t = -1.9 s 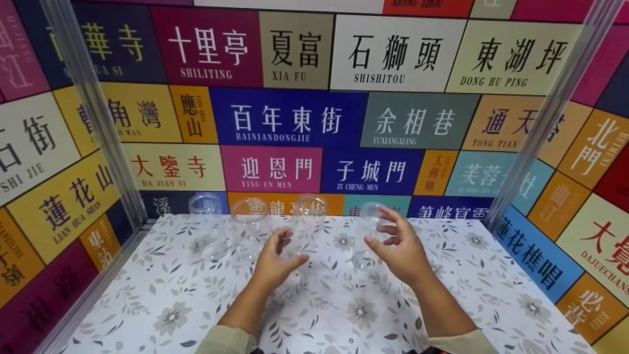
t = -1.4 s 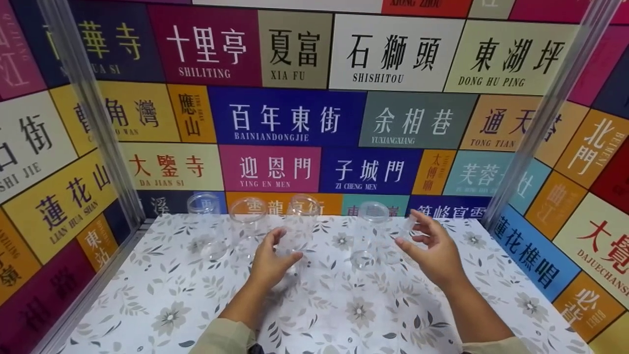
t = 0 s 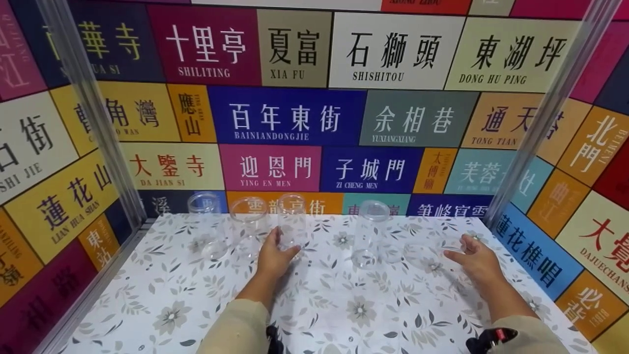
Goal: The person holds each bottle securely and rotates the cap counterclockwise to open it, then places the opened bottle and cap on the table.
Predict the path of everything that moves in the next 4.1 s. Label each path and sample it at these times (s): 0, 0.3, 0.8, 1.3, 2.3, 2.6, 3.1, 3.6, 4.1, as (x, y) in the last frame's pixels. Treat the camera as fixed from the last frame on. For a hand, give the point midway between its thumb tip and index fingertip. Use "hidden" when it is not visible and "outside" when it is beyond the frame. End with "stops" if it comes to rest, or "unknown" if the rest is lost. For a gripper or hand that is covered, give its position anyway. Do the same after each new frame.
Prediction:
clear plastic bottle: (369, 236) (369, 236) (369, 236) (369, 236) (369, 236) (369, 236) (369, 236) (368, 235) (353, 242)
left hand: (294, 232) (293, 232) (291, 231) (290, 233) (297, 241) (308, 239) (310, 240) (312, 241) (320, 242)
right hand: (458, 237) (464, 243) (465, 254) (459, 243) (418, 217) (407, 214) (390, 209) (382, 206) (374, 209)

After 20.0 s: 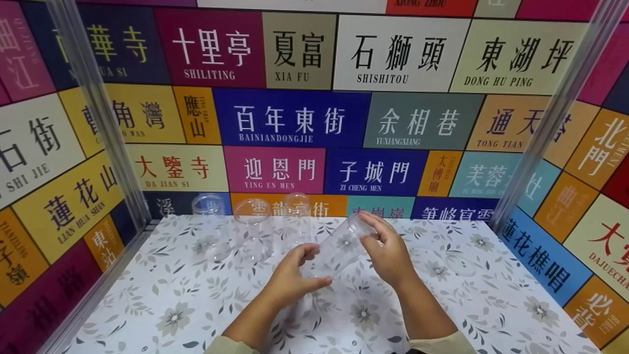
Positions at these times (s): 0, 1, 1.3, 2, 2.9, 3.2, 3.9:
clear plastic bottle: (336, 250) (336, 250) (335, 250) (329, 247) (337, 231) stops
clear round plastic cap: (361, 227) (362, 227) (361, 227) (371, 225) (418, 245) (426, 260) (439, 284)
left hand: (332, 257) (332, 256) (331, 256) (327, 252) (344, 239) (346, 235) (340, 236)
right hand: (367, 219) (363, 219) (364, 218) (377, 215) (424, 240) (437, 255) (449, 276)

